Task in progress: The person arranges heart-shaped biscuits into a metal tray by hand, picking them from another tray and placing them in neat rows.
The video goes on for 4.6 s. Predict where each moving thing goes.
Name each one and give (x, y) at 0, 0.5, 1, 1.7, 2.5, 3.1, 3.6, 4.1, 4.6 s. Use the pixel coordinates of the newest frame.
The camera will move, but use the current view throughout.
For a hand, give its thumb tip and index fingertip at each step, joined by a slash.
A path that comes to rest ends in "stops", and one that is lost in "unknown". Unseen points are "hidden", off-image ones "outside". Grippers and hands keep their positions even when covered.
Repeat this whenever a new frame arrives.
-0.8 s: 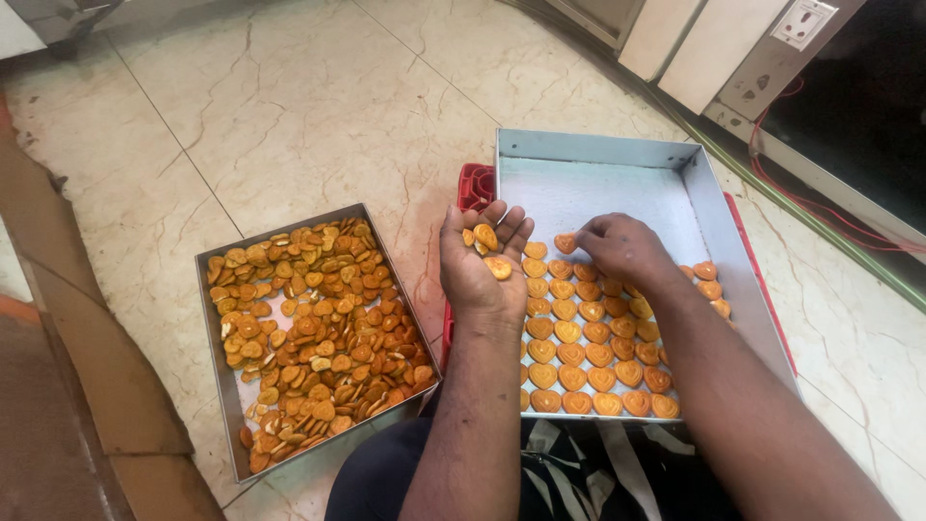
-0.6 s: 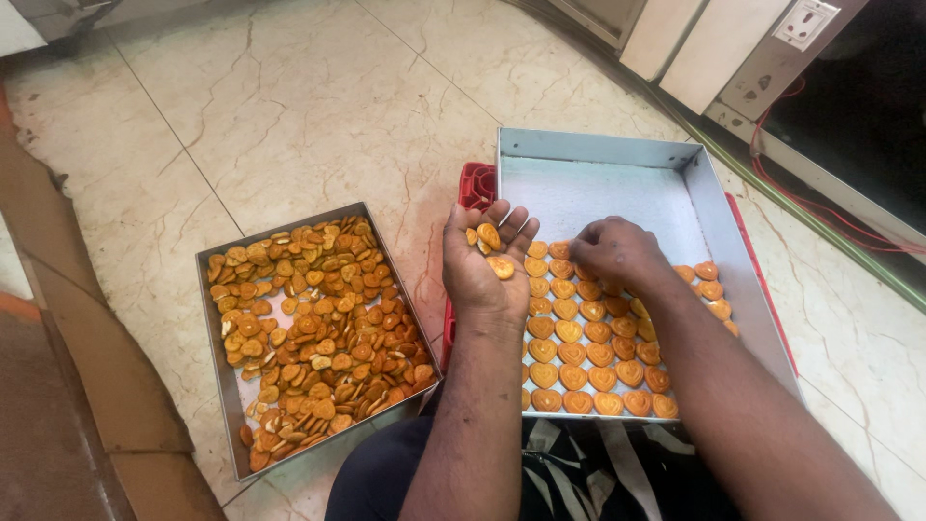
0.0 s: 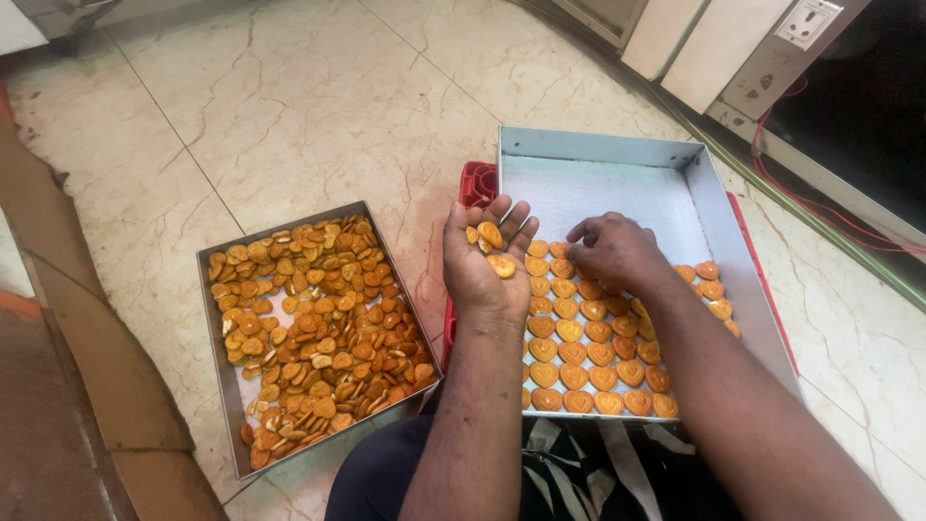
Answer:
heart-shaped biscuit: (491, 234) (544, 230) (590, 225) (582, 255) stops
heart-shaped biscuit: (502, 265) (511, 274) (512, 272) (512, 272) (519, 268) (607, 245) (604, 250) stops
handful of golden biscuits: (482, 240) (494, 241) (496, 243) (495, 245) (508, 235) (500, 249) (501, 251) (492, 239) hidden
left hand: (452, 210)/(478, 213) (459, 211)/(500, 215) (463, 212)/(496, 218) (462, 215)/(495, 220) (447, 214)/(507, 203) (467, 216)/(494, 225) (466, 215)/(495, 224) (466, 201)/(496, 221) (367, 234)/(351, 244)
right hand: (569, 252)/(578, 245) (515, 262)/(505, 231) (596, 218)/(599, 209) (586, 252)/(591, 248) (521, 285)/(534, 263) (617, 236)/(613, 234) (610, 249)/(608, 240) (602, 338)/(600, 321) (534, 420)/(551, 410)

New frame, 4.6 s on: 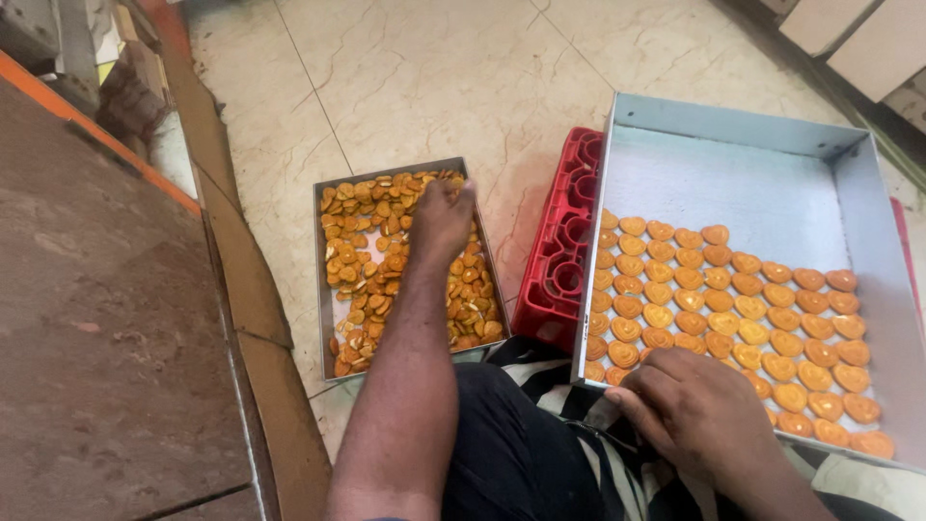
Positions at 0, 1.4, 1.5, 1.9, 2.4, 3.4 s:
handful of golden biscuits: hidden hidden hidden (545, 166) (733, 298) (725, 329)
left hand: (467, 188)/(451, 197) (380, 247)/(372, 251) (365, 224)/(353, 231) (520, 106)/(530, 127) (735, 262)/(730, 263) (736, 264)/(724, 271)
right hand: (609, 394)/(628, 389) (602, 393)/(625, 386) (599, 386)/(617, 380) (598, 398)/(609, 373) (734, 351)/(740, 302) (794, 338)/(793, 301)

